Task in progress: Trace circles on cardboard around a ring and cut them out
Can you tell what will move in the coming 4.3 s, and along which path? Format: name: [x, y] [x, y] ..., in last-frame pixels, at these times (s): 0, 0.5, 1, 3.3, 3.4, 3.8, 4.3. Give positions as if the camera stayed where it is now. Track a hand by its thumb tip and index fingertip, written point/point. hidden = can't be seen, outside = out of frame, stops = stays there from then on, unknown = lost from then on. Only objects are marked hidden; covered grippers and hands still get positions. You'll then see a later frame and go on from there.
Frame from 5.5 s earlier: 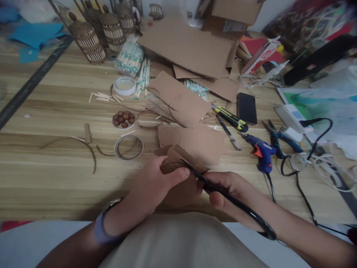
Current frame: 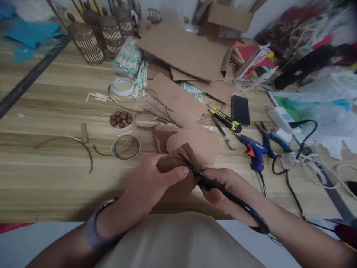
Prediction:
black scissors: [220, 190] [220, 191] [222, 192] [209, 159] [206, 160] [201, 165] [211, 171]
round cardboard piece: [176, 178] [177, 179] [177, 181] [192, 139] [189, 140] [176, 152] [179, 157]
curved cardboard offcut: hidden hidden hidden [189, 113] [188, 114] [181, 127] [182, 130]
right hand: [213, 194]/[202, 200] [209, 196]/[205, 201] [212, 198]/[207, 203] [212, 148]/[199, 160] [211, 148]/[198, 161] [195, 164]/[187, 168] [208, 171]/[203, 180]

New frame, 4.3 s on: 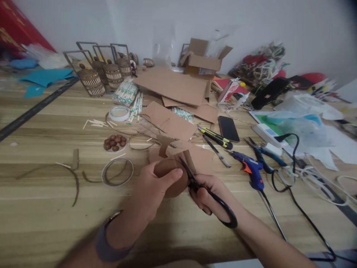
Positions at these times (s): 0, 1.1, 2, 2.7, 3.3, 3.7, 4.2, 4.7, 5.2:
black scissors: [204, 191] [199, 190] [201, 197] [195, 203] [202, 197] [193, 199] [193, 205] [195, 207] [193, 205]
round cardboard piece: [171, 177] [169, 183] [170, 190] [165, 198] [165, 188] [161, 186] [162, 187] [163, 190] [163, 191]
curved cardboard offcut: [173, 149] [173, 155] [172, 159] [167, 166] [168, 158] stops
left hand: [183, 169]/[178, 167] [179, 175]/[175, 173] [179, 182]/[177, 178] [175, 189]/[174, 186] [175, 177]/[174, 175] [170, 177]/[170, 175] [173, 182]/[172, 179] [174, 186]/[174, 185] [172, 182]/[170, 180]
right hand: [199, 190]/[199, 204] [193, 192]/[188, 203] [196, 197]/[194, 209] [187, 205]/[196, 220] [184, 202]/[180, 178] [180, 215]/[174, 193] [172, 224]/[176, 195] [185, 229]/[177, 203] [185, 219]/[175, 203]

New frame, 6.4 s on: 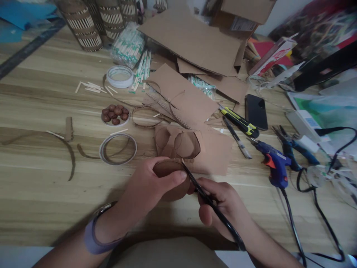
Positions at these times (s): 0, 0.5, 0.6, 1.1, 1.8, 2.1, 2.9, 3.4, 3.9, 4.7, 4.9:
left hand: [184, 171]/[182, 168] [184, 171]/[177, 167] [184, 171]/[179, 170] [185, 173]/[179, 174] [183, 173]/[179, 175] [185, 175]/[182, 177] [185, 177]/[182, 179] [184, 169]/[179, 163] [182, 170]/[177, 165] stops
right hand: [197, 211]/[190, 199] [202, 223]/[189, 198] [203, 226]/[189, 197] [202, 216]/[194, 203] [198, 212]/[190, 201] [206, 223]/[191, 201] [185, 213]/[194, 204] [195, 213]/[192, 194] [207, 219]/[190, 197] [202, 216]/[193, 201] [203, 214]/[192, 201]

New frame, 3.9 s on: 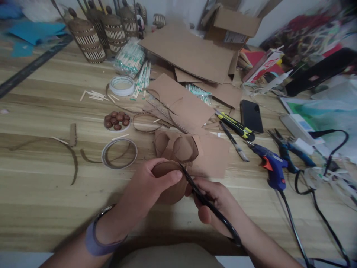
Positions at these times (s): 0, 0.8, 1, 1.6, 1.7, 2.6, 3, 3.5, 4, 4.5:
round cardboard piece: [170, 182] [170, 184] [170, 184] [172, 187] [171, 187] [172, 189] [171, 190] [172, 181] [170, 184] [170, 185]
left hand: [181, 172]/[176, 168] [181, 173]/[175, 169] [181, 173]/[175, 169] [183, 179]/[180, 175] [184, 179]/[179, 175] [184, 182]/[183, 181] [183, 183]/[182, 180] [186, 179]/[181, 173] [184, 175]/[179, 170] [185, 179]/[180, 176]
right hand: [204, 218]/[189, 199] [200, 215]/[192, 204] [200, 214]/[191, 203] [211, 222]/[193, 206] [210, 222]/[191, 205] [209, 219]/[193, 209] [211, 226]/[192, 211] [203, 220]/[193, 202] [205, 227]/[190, 204] [208, 222]/[190, 208]

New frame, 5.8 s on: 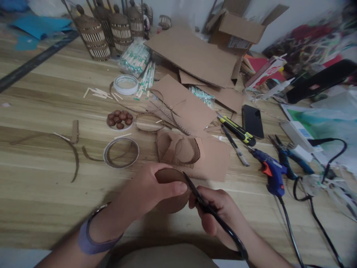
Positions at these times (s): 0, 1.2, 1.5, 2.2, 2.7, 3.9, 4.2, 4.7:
left hand: [186, 186]/[189, 189] [188, 192]/[187, 189] [189, 180]/[185, 176] [188, 183]/[186, 181] [188, 184]/[186, 181] [186, 181]/[184, 184] stops
right hand: [208, 226]/[192, 212] [193, 221]/[193, 215] [196, 220]/[193, 205] [201, 221]/[191, 210] [204, 222]/[193, 212] [209, 227]/[192, 213] [208, 229]/[194, 214] [206, 227]/[194, 214]

